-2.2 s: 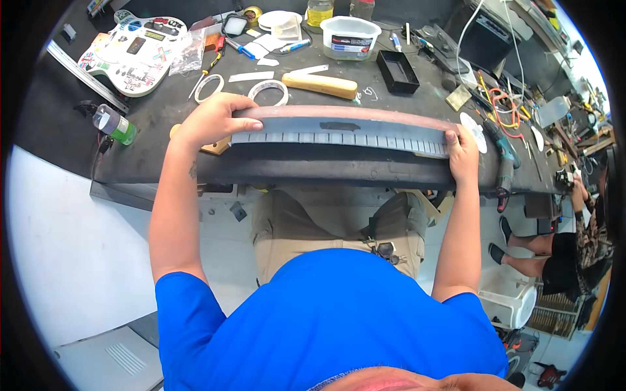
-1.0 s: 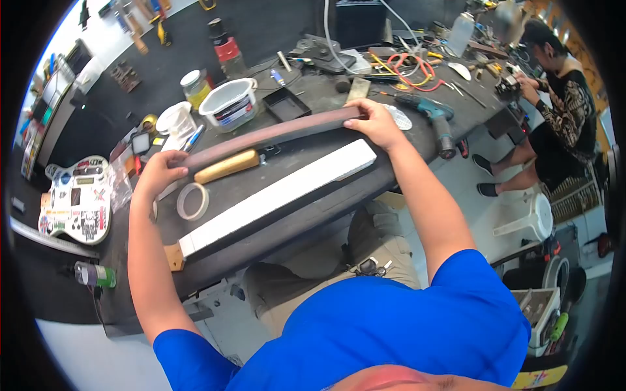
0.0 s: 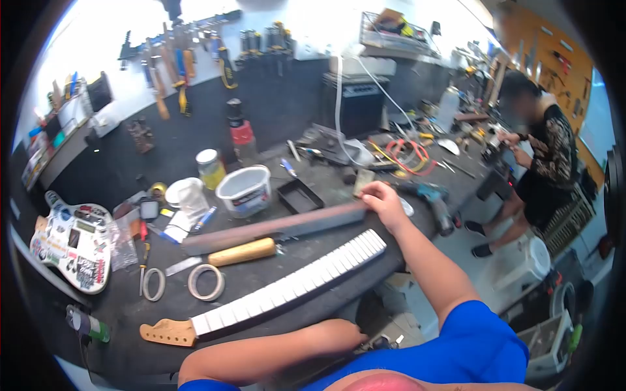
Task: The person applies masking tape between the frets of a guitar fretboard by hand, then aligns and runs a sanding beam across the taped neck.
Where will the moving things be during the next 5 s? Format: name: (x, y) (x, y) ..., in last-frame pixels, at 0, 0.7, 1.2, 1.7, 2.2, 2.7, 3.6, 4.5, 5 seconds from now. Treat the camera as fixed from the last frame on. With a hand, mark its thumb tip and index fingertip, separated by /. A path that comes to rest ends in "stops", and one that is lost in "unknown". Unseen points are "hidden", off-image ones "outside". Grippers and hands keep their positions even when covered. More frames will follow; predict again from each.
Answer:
left hand: (353, 347)/(356, 342) (350, 343)/(351, 341) (343, 342)/(352, 338) (340, 345)/(352, 338) (350, 340)/(350, 339) (348, 348)/(344, 346) (353, 345)/(349, 342) stops
right hand: (362, 197)/(361, 192) (333, 166)/(333, 163) (333, 173)/(334, 171) (331, 182)/(333, 180) (330, 186)/(331, 183) (328, 185)/(329, 183) (329, 189)/(330, 188) (330, 195)/(330, 192) (329, 196)/(330, 192)

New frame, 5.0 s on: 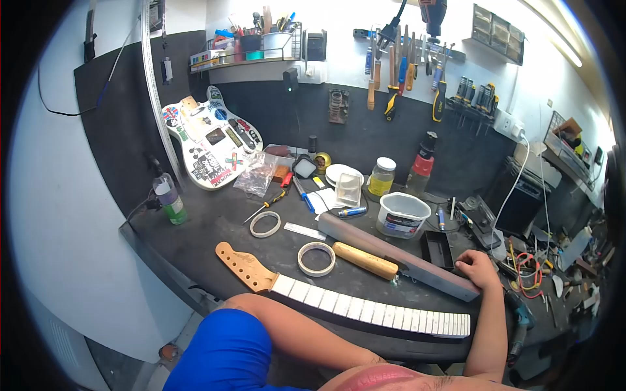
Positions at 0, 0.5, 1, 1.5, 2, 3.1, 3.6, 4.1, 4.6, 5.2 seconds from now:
left hand: outside/(366, 389) (370, 390)/(367, 387) (369, 389)/(368, 386) (370, 389)/(368, 386) (371, 389)/(368, 385) (369, 388)/(368, 385) (371, 388)/(370, 385) (376, 386)/(384, 385) (368, 389)/(364, 384) (368, 388)/(364, 386)
right hand: (458, 265)/(460, 262) (469, 255)/(476, 263) (461, 268)/(467, 272) (460, 267)/(467, 271) (458, 268)/(466, 270) (471, 256)/(488, 238) (468, 260)/(477, 250) stops

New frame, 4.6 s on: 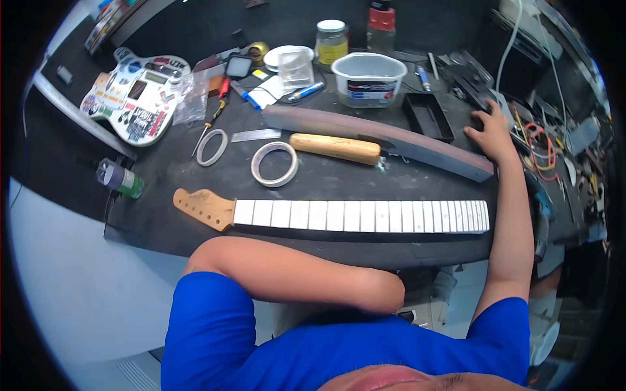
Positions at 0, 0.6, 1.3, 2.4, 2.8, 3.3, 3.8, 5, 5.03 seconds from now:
long metal sanding beam: (383, 136) (383, 136) (384, 131) (360, 191) (352, 181) (376, 178) (338, 170) (339, 196) (356, 196)
left hand: (383, 306)/(379, 300) (383, 305)/(379, 301) (398, 324)/(406, 310) (238, 210)/(240, 183) (229, 206)/(230, 179) (241, 207)/(244, 180) (202, 197)/(202, 169) (229, 186)/(227, 177) (241, 187)/(238, 177)
right hand: (470, 131)/(476, 114) (469, 132)/(474, 116) (448, 165)/(445, 135) (461, 221)/(464, 191) (457, 209)/(458, 181) (470, 199)/(471, 172) (462, 206)/(472, 174) (463, 183)/(455, 176) (474, 181)/(465, 174)

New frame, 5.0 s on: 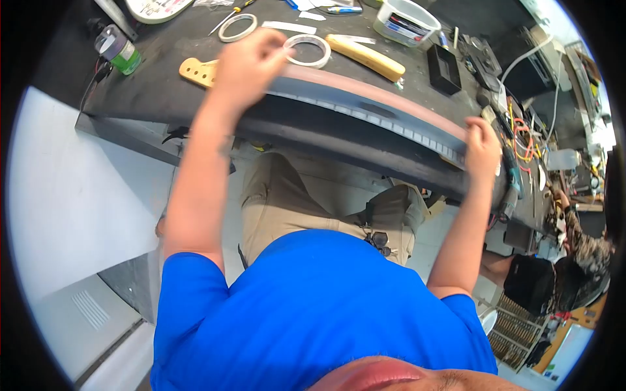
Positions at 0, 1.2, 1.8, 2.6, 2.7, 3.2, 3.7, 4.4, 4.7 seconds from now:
long metal sanding beam: (372, 103) (335, 99) (404, 116) (408, 102) (408, 77) (384, 53) (385, 46) stops
left hand: (285, 52)/(280, 45) (239, 49)/(244, 44) (328, 58)/(326, 52) (334, 46)/(330, 43) (323, 16)/(318, 10) (300, 31)/(307, 17) (308, 22)/(309, 15) (268, 95)/(270, 89) (295, 186)/(300, 179)
right hand: (474, 125)/(467, 118) (450, 124)/(445, 119) (492, 134)/(486, 130) (492, 124)/(487, 121) (500, 108)/(495, 106) (473, 80)/(477, 78) (423, 145)/(427, 139) (396, 136)/(402, 132) (393, 137)/(396, 136)

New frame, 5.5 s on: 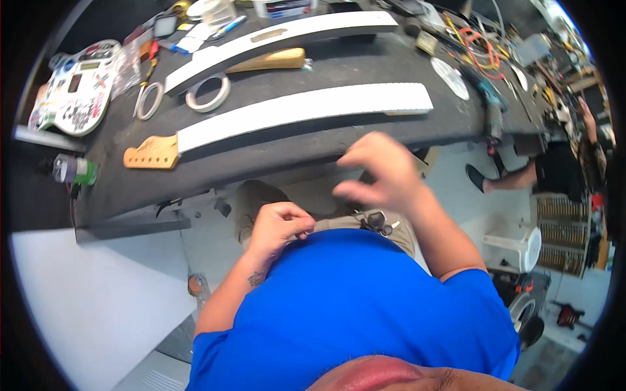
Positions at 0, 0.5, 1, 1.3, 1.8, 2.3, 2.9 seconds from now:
left hand: (310, 220)/(310, 220) (372, 211)/(372, 207) (371, 203)/(368, 204) (370, 204)/(365, 203) (370, 209)/(366, 207) stops
right hand: (339, 190)/(346, 163) (429, 8)/(427, 14) (404, 18)/(402, 17) (401, 20)/(395, 19) (404, 18)/(391, 15) stops

